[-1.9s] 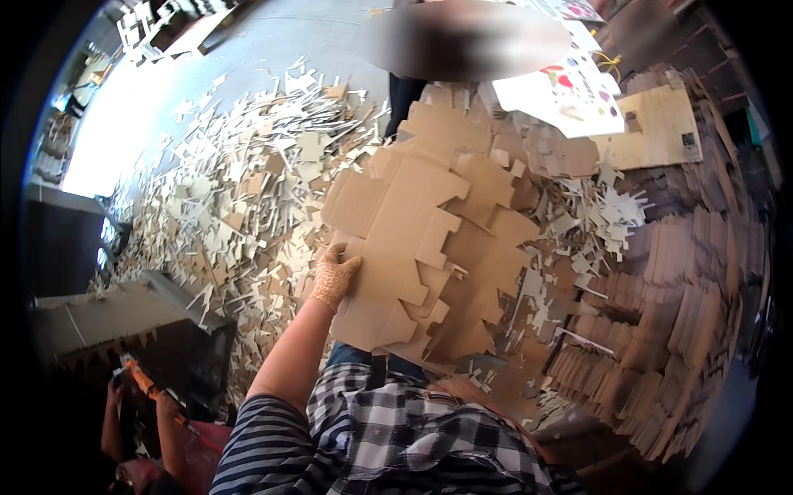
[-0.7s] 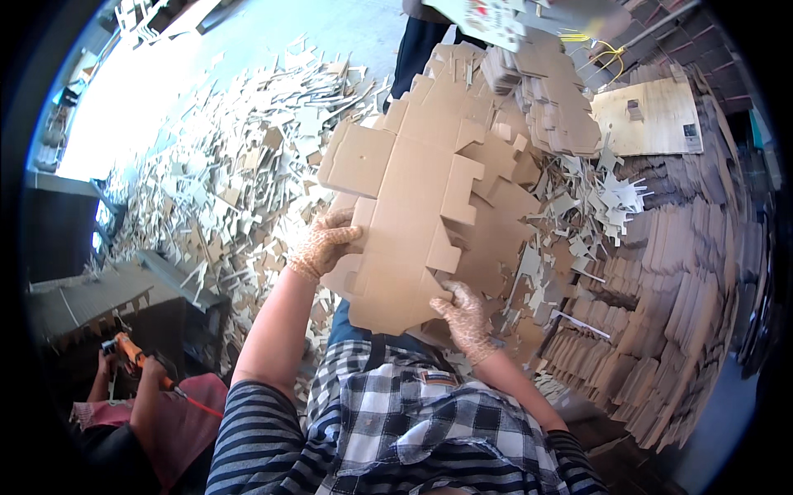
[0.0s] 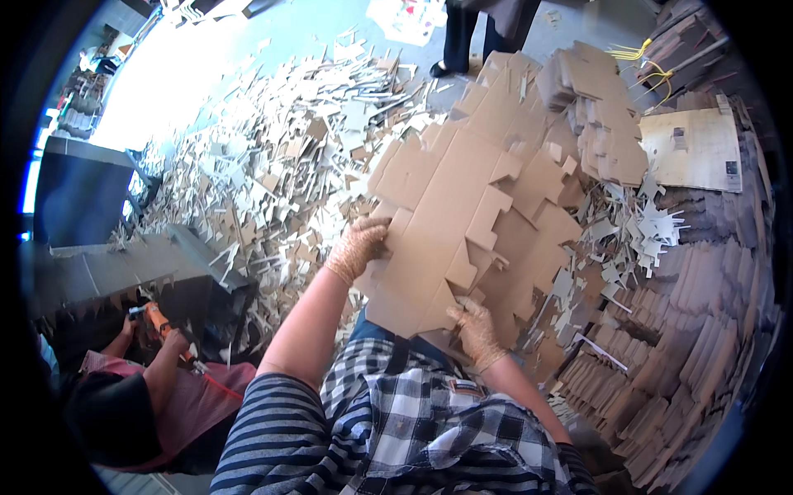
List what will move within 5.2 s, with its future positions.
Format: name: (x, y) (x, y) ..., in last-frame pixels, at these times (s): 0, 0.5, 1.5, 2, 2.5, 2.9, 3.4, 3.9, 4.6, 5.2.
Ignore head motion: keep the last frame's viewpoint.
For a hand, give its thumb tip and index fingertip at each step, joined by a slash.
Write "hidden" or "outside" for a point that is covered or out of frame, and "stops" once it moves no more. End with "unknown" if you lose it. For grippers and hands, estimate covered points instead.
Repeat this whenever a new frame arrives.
bundle of printed die-cut cardboard box blanks: (436, 230) (436, 237) (443, 234) (447, 229) (535, 257) (618, 310) (657, 372) (659, 388) (675, 409) (666, 412)
left hand: (385, 230)/(391, 221) (345, 270)/(365, 276) (390, 244)/(394, 248) (414, 189)/(421, 187) (503, 243)/(508, 190) (555, 182)/(547, 49) (641, 206)/(643, 157) (663, 269)/(656, 223) (637, 391)/(656, 337) (643, 395)/(646, 351)
right hand: (450, 309)/(448, 300) (453, 311)/(451, 301) (457, 309)/(456, 304) (461, 320)/(468, 310) (561, 310)/(561, 277) (606, 358)/(624, 322) (606, 403)/(624, 384) (598, 416)/(629, 395) (610, 416)/(646, 402) (633, 423)/(660, 397)

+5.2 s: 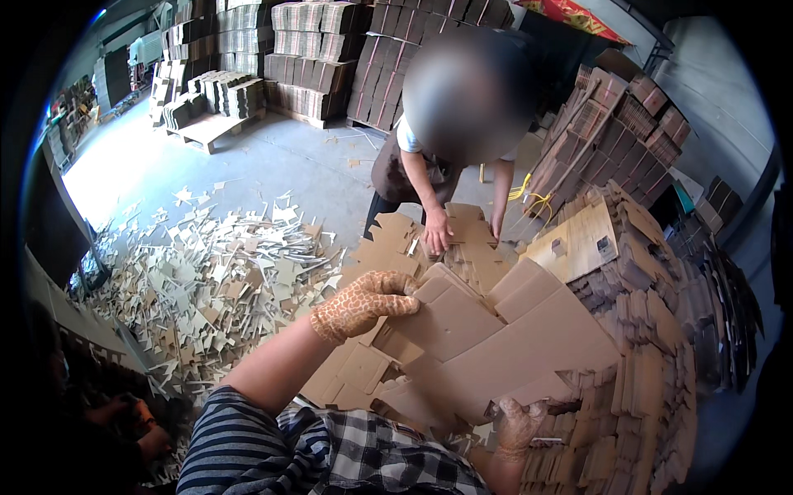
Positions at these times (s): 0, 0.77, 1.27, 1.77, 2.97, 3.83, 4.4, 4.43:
bundle of printed die-cut cardboard box blanks: (498, 359) (523, 370) (502, 365) (513, 332) (480, 324) (456, 345) (447, 380) (448, 380)
left hand: (416, 306)/(422, 304) (439, 333)/(444, 322) (438, 319)/(432, 292) (428, 264)/(443, 251) (425, 280)/(433, 282) (407, 324)/(413, 311) (407, 349)/(406, 345) (409, 349)/(407, 345)
right hand: (506, 398)/(523, 379) (517, 400)/(530, 386) (547, 403)/(555, 399) (560, 379)/(561, 378) (504, 349)/(507, 342) (477, 389)/(484, 382) (479, 400)/(480, 396) (480, 400)/(482, 396)

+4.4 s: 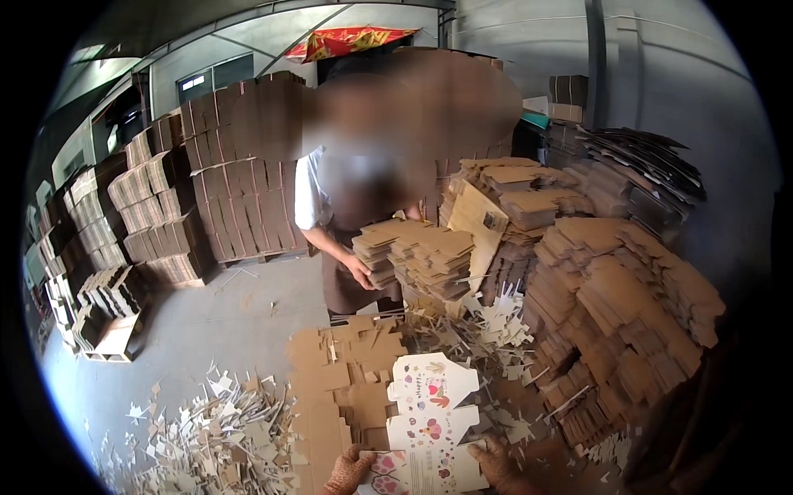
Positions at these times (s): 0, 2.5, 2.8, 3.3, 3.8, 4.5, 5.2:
bundle of printed die-cut cardboard box blanks: (430, 453) (322, 469) (296, 467) (305, 466) outside (424, 474) (437, 462)
left hand: (377, 454)/(375, 449) (262, 467)/(269, 452) (248, 479)/(254, 470) (247, 452)/(262, 440) (258, 437)/(290, 438) outside/(384, 494) (408, 478)/(419, 476)
right hand: (471, 448)/(471, 442) (371, 464)/(372, 457) (335, 460)/(336, 457) (341, 492)/(347, 484) outside (468, 491)/(484, 473) (482, 479)/(488, 461)

